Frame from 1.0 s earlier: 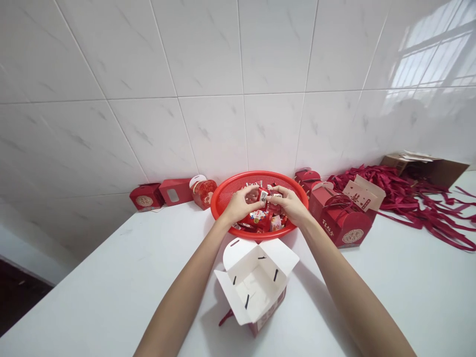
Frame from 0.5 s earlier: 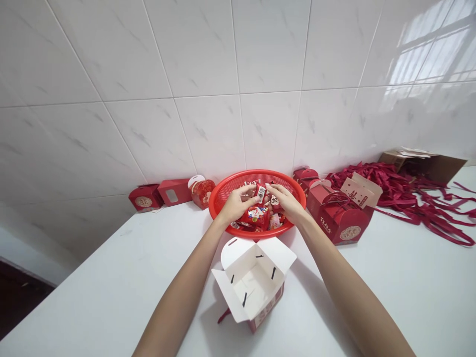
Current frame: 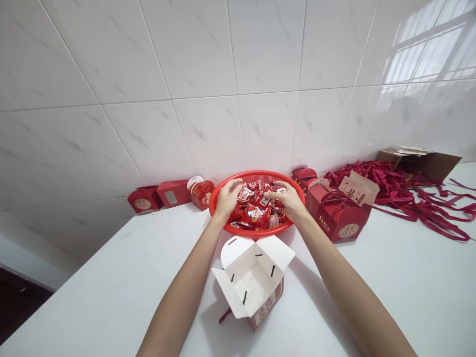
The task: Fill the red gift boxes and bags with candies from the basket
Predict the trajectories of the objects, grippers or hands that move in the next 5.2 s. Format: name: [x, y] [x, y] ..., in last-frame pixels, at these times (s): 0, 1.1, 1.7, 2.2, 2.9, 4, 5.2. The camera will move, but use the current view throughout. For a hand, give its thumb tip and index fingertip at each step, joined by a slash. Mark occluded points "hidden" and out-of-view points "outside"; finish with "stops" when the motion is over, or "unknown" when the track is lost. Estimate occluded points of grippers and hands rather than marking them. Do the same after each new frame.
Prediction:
red candy packet with pale label: [266, 199] [275, 194] [272, 196] [271, 197] [272, 197] [279, 190] [273, 188]
red candy packet with black lettering: hidden hidden hidden hidden [245, 190] [255, 190] [247, 192]
left hand: [245, 185]/[245, 181] [247, 179]/[245, 178] [246, 201]/[244, 200] [245, 195]/[245, 197] [254, 180]/[246, 186] [258, 194]/[251, 199] [256, 199]/[256, 194]
right hand: [265, 193]/[274, 182] [268, 184]/[271, 186] [265, 186]/[268, 188] [265, 188]/[266, 189] [265, 186]/[267, 187] [265, 190]/[267, 187] [257, 193]/[260, 186]

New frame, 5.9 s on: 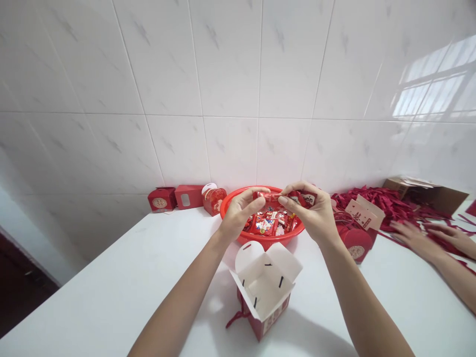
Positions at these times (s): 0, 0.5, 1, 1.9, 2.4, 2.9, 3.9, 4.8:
red candy packet with pale label: [301, 200] [300, 200] [300, 203] [301, 209] [308, 205] [301, 207] [279, 227] [262, 290]
red candy packet with black lettering: [268, 199] [255, 198] [264, 206] [265, 212] [271, 196] [269, 204] [269, 301] [269, 301]
left hand: [265, 197]/[271, 193] [262, 203]/[263, 190] [270, 216]/[270, 188] [275, 214]/[275, 206] [274, 203]/[275, 196] [275, 210]/[273, 202] [257, 262]/[258, 258] unknown
right hand: [278, 197]/[284, 198] [280, 198]/[281, 193] [280, 205]/[285, 199] [276, 212]/[281, 205] [284, 197]/[289, 197] [278, 215]/[280, 205] [256, 234]/[267, 242] [260, 244]/[266, 250]

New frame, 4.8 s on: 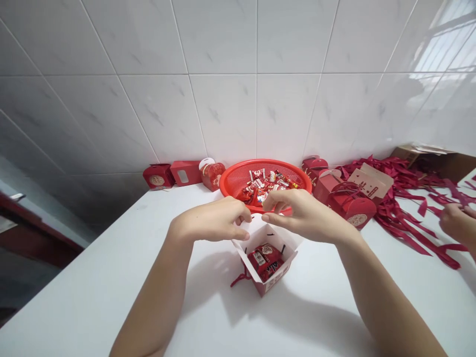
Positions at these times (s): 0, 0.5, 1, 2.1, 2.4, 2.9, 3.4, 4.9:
red gift box with white lining and cord handles: [266, 261] [262, 263] [267, 268] [273, 278] [285, 282] [288, 277] [287, 273] [292, 317]
right hand: [262, 214]/[267, 220] [289, 239]/[293, 226] [292, 274]/[286, 231] [286, 254]/[287, 238] [307, 250]/[303, 232] [303, 239]/[289, 242] [294, 249]/[288, 244] [296, 251]/[301, 264]

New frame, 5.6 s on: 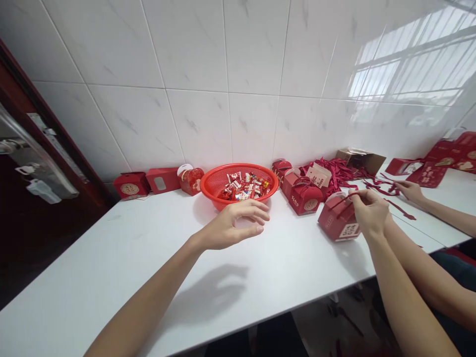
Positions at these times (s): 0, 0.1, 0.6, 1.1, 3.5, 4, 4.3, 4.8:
red gift box with white lining and cord handles: [340, 218] [335, 213] [319, 213] [315, 210] [319, 214] stops
red gift box with rounded flaps and round emblem: [132, 185] [132, 185] [132, 185] [132, 185] hidden hidden [120, 178] [200, 193]
left hand: [264, 230]/[269, 225] [264, 231]/[268, 227] [268, 236]/[272, 232] [271, 237]/[276, 234] unknown
right hand: [350, 192]/[349, 196] [346, 191]/[345, 195] [326, 191]/[325, 195] [322, 190]/[323, 196] unknown

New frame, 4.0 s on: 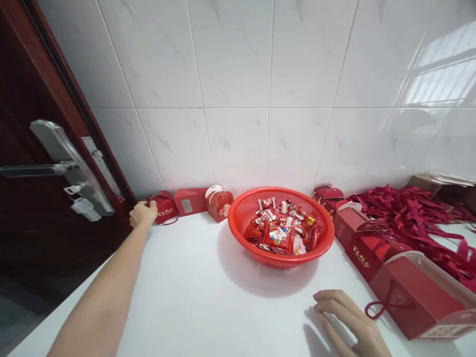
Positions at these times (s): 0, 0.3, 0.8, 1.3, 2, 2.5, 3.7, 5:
red gift box with rounded flaps and round emblem: hidden [151, 201] [233, 252] [293, 340] [290, 320] [287, 317] [304, 335] [313, 351]
right hand: [323, 312]/[317, 317] [320, 315]/[315, 317] [327, 314]/[317, 290] [320, 343]/[313, 348] [307, 324]/[305, 322] [304, 318]/[304, 323] [311, 327]/[315, 327] [338, 313]/[323, 284]

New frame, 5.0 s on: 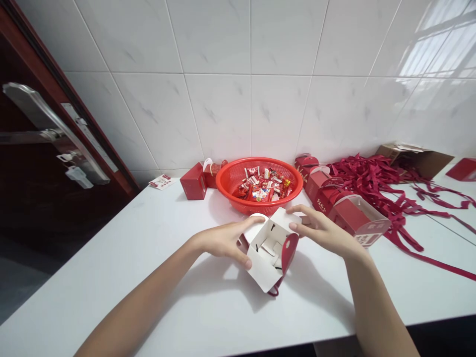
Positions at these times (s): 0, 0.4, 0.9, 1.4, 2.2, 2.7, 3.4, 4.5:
red gift box with rounded flaps and round emblem: [270, 251] [270, 247] [274, 240] [272, 238] stops
left hand: [254, 268]/[270, 223] [251, 252]/[260, 217] [255, 245]/[258, 211] [252, 245]/[255, 211] [259, 208]/[268, 203] [249, 210]/[260, 211] [268, 189]/[270, 173] [268, 184]/[267, 165]
right hand: [286, 227]/[283, 217] [288, 230]/[279, 213] [292, 220]/[288, 206] [297, 242]/[284, 209] [284, 185]/[281, 186] [271, 183]/[270, 185] [267, 175]/[265, 176] [271, 174]/[273, 171]

